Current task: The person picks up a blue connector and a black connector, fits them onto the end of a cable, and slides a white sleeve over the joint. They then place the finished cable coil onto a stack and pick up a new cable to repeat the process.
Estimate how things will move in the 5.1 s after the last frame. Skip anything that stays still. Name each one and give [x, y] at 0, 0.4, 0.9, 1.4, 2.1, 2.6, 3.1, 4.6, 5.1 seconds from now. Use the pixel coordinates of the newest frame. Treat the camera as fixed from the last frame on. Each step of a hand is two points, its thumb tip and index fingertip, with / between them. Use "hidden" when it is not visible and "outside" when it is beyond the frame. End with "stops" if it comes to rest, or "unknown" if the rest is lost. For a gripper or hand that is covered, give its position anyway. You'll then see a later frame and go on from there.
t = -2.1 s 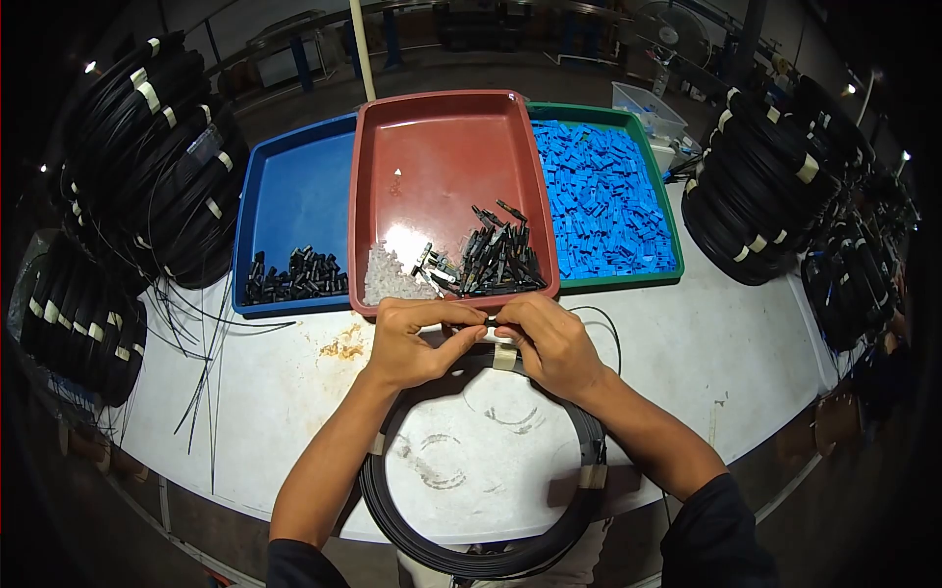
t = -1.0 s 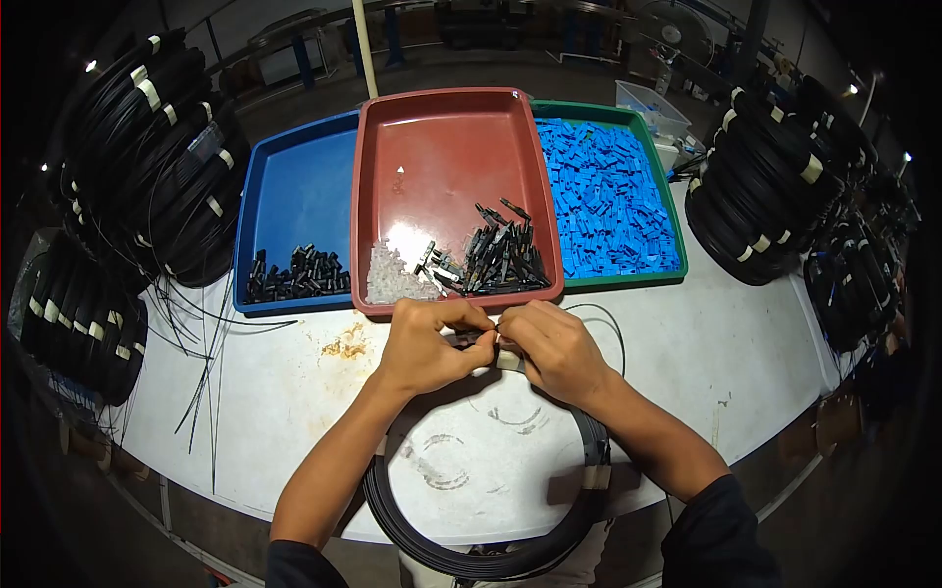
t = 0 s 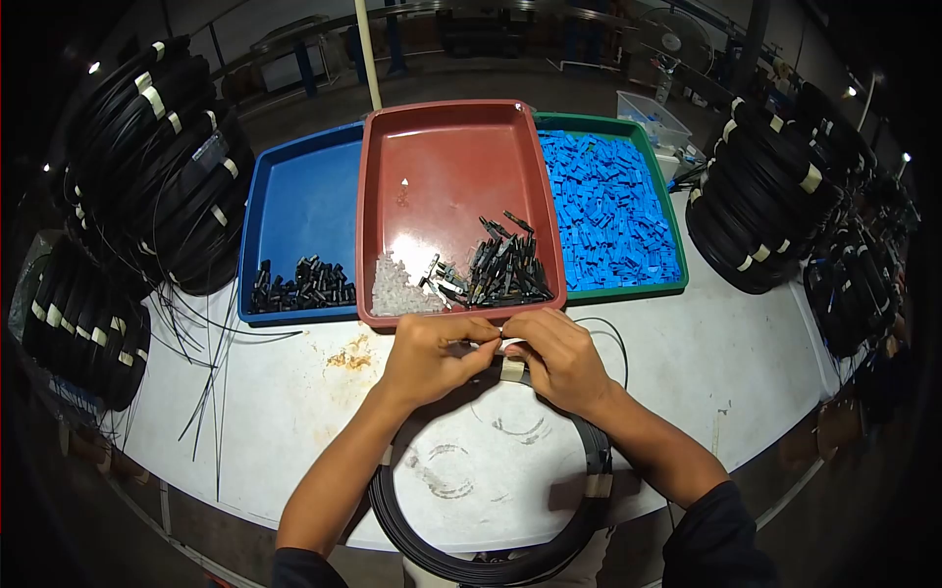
black cable coil: [489, 470] [491, 471] [492, 471] [492, 469] [487, 473] [487, 466] [481, 451] [488, 462] [492, 475]
left hand: [492, 356]/[492, 336] [495, 359]/[491, 350] [493, 362]/[493, 351] [483, 342]/[481, 326] [485, 350]/[480, 342] [397, 250]/[400, 235] [383, 246]/[384, 240] [458, 251]/[452, 252] [484, 326]/[484, 315]
right hand: [512, 343]/[511, 334] [520, 352]/[518, 344] [523, 352]/[517, 349] [528, 351]/[509, 330] [523, 359]/[496, 348] [526, 356]/[504, 342] [527, 352]/[504, 341] [525, 353]/[509, 345] [534, 333]/[533, 323]

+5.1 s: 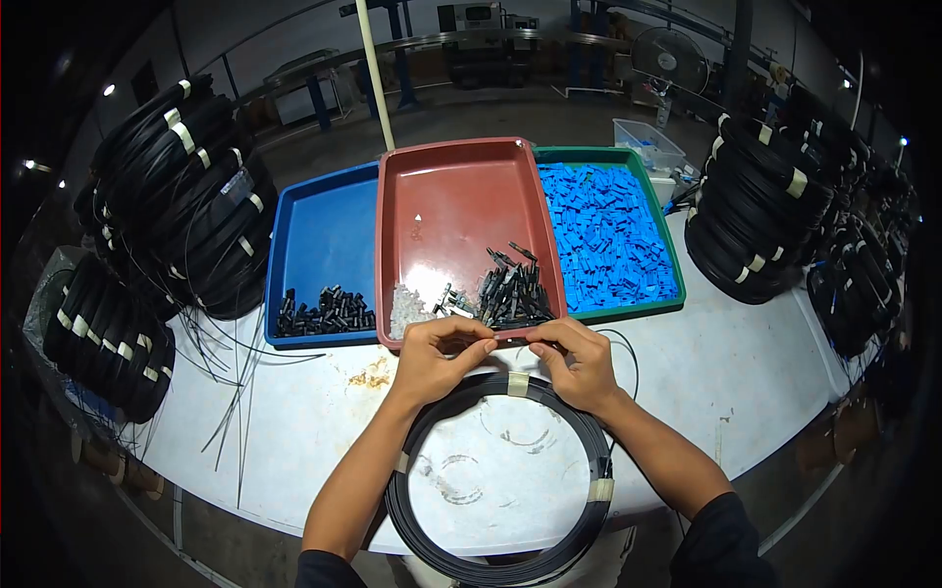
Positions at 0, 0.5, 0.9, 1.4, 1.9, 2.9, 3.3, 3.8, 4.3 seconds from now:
black cable coil: [499, 479] [497, 475] [497, 473] [497, 474] [497, 477] [503, 478] [513, 478] [524, 458] [539, 423]
black connector: [514, 341] [513, 344] [512, 348] [510, 355] [504, 375] [501, 373] [507, 355] [518, 350] [520, 346]
left hand: [490, 344]/[490, 335] [494, 353]/[494, 343] [492, 355]/[493, 344] [493, 361]/[492, 351] [487, 370]/[494, 368] [484, 368]/[487, 367] [492, 357]/[489, 344] [565, 292]/[565, 275] [614, 302]/[622, 294]
right hand: [535, 350]/[534, 341] [533, 349]/[531, 342] [538, 355]/[529, 347] [537, 358]/[528, 351] [531, 375]/[526, 374] [530, 369]/[524, 371] [528, 361]/[529, 356] [530, 354]/[530, 350] [535, 354]/[534, 346]

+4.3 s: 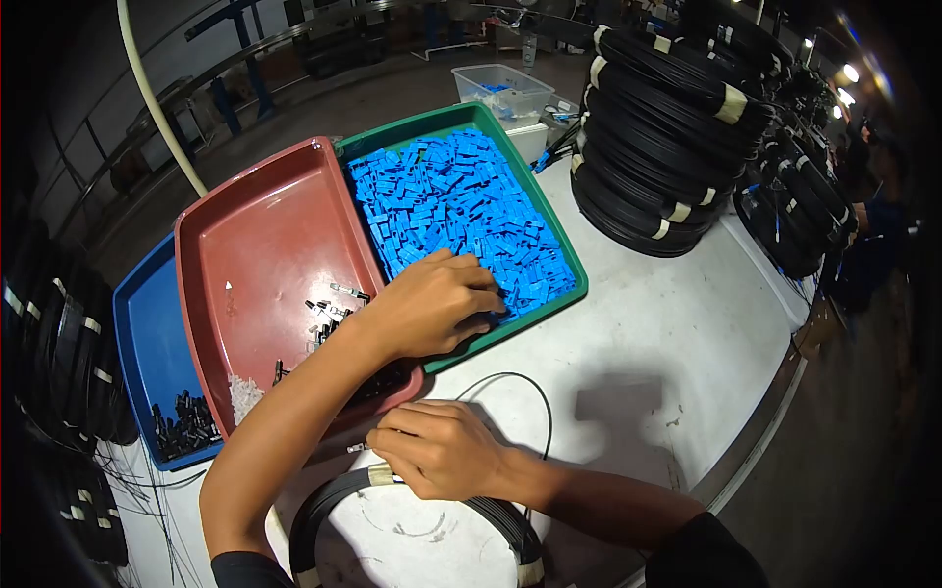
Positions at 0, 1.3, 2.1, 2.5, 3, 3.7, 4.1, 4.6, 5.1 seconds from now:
black cable coil: [417, 537] [418, 524] [416, 548] [407, 577] outside stops
black connector: [362, 447] [389, 396] [384, 408] [380, 413] [346, 474] [345, 485] [343, 491] stops
small clear plastic cap: [352, 448] [376, 395] hidden hidden [332, 475] hidden hidden hidden hidden
blue connector: hidden hidden hidden hidden [289, 462] [308, 483] [310, 493] hidden hidden
left hand: [484, 330]/[493, 316] [452, 274]/[482, 260] [473, 275]/[477, 269] [408, 335]/[404, 309] [298, 468]/[288, 456] [329, 490]/[322, 478] [328, 494]/[322, 484] [335, 506]/[326, 497] [330, 501]/[327, 495]
right hand: [385, 449]/[381, 440] [414, 407]/[410, 401] [405, 411]/[401, 407] [403, 416]/[404, 414] [367, 477]/[357, 467] [367, 491]/[355, 483] [368, 504]/[350, 493] stops

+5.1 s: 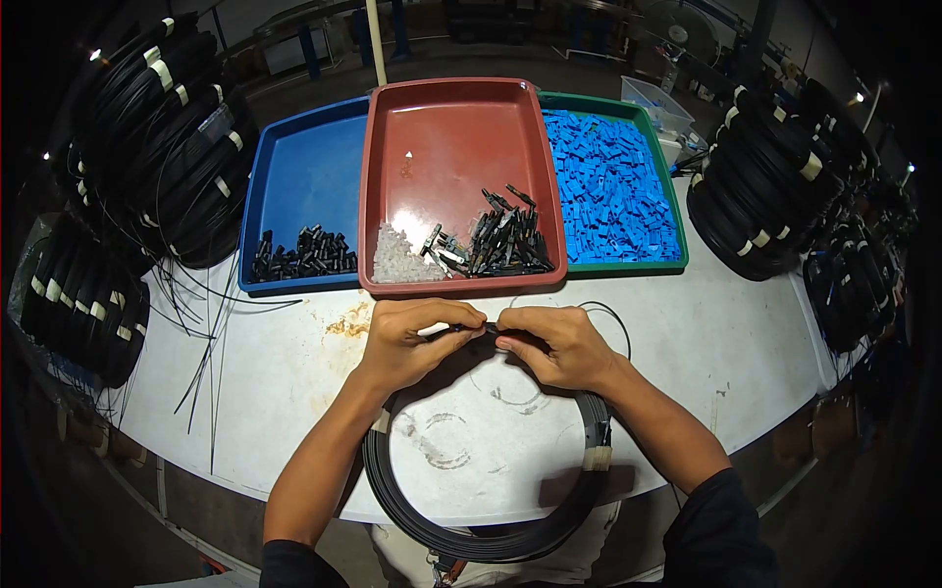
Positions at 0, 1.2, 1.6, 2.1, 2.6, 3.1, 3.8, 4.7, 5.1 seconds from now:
blue connector: hidden [445, 305] [460, 308] [465, 311] [477, 327] [476, 327] [492, 330] [480, 335] [483, 336]
left hand: [469, 332]/[477, 319] [463, 318]/[446, 302] [461, 324]/[457, 310] [467, 324]/[442, 256] [475, 336]/[467, 294] [476, 332]/[476, 314] [486, 340]/[488, 327] [483, 338]/[473, 243] [488, 340]/[465, 242]
right hand: [503, 345]/[497, 326] [512, 322]/[510, 307] [510, 324]/[506, 308] [513, 323]/[509, 307] [508, 334]/[507, 320] [512, 335]/[512, 324] [523, 337]/[526, 335] [516, 342]/[517, 339] [529, 337]/[521, 332]

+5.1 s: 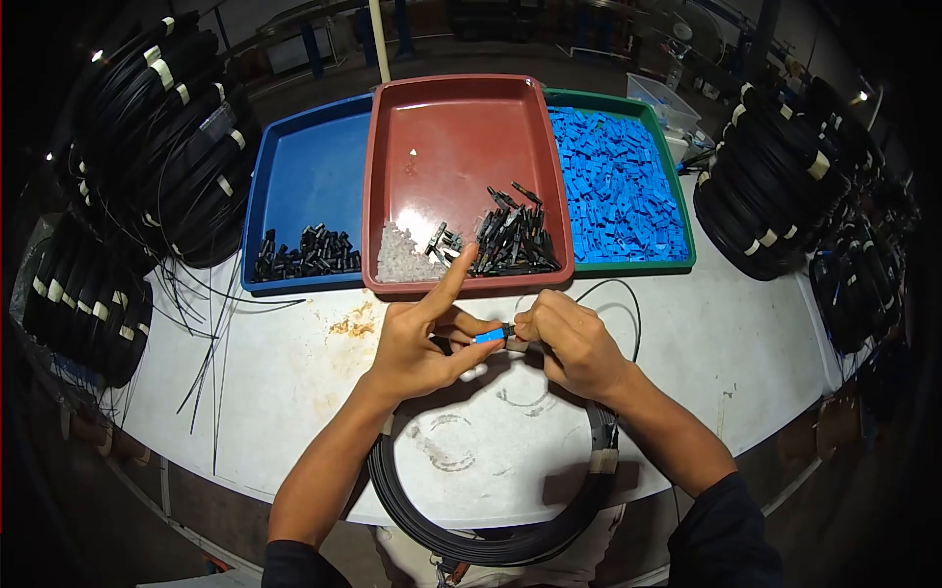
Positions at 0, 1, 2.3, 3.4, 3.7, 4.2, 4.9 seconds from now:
blue connector: [489, 337] hidden [464, 344] hidden hidden hidden hidden
left hand: [494, 341]/[471, 241] [492, 349]/[495, 333] [491, 347]/[496, 333] [491, 358]/[493, 350] [488, 361]/[492, 346] [486, 362]/[493, 351] [496, 350]/[494, 344]
right hand: [535, 338]/[528, 333] [516, 350]/[520, 343] [516, 345]/[520, 340] [519, 355]/[521, 349] [514, 357]/[522, 353] [515, 357]/[519, 348] [522, 342]/[518, 341]

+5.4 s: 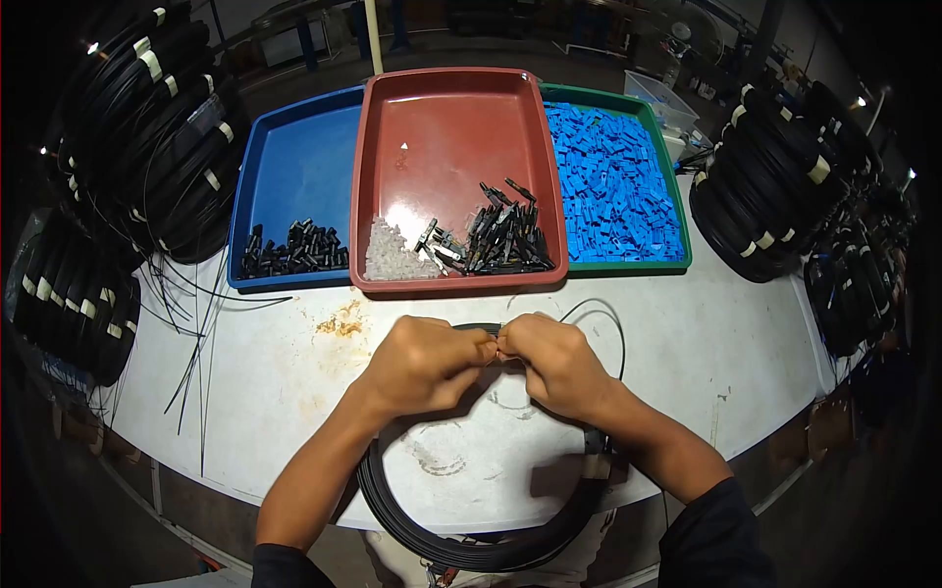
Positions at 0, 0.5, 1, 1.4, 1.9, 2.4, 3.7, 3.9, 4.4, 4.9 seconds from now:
left hand: [486, 363]/[484, 353] [482, 364]/[491, 356] [480, 363]/[483, 358] [485, 361]/[490, 354] [486, 349]/[486, 336] [477, 360]/[479, 352] [489, 353]/[492, 341] [488, 351]/[493, 336] [482, 354]/[487, 345] [491, 348]/[485, 309]
right hand: [515, 350]/[513, 350] [512, 356]/[514, 348] [517, 346]/[511, 341] [515, 353]/[513, 353] [520, 352]/[512, 345] [509, 349]/[513, 344] [511, 356]/[515, 344] [518, 355]/[514, 347] [509, 346]/[513, 339] [513, 341]/[513, 329]

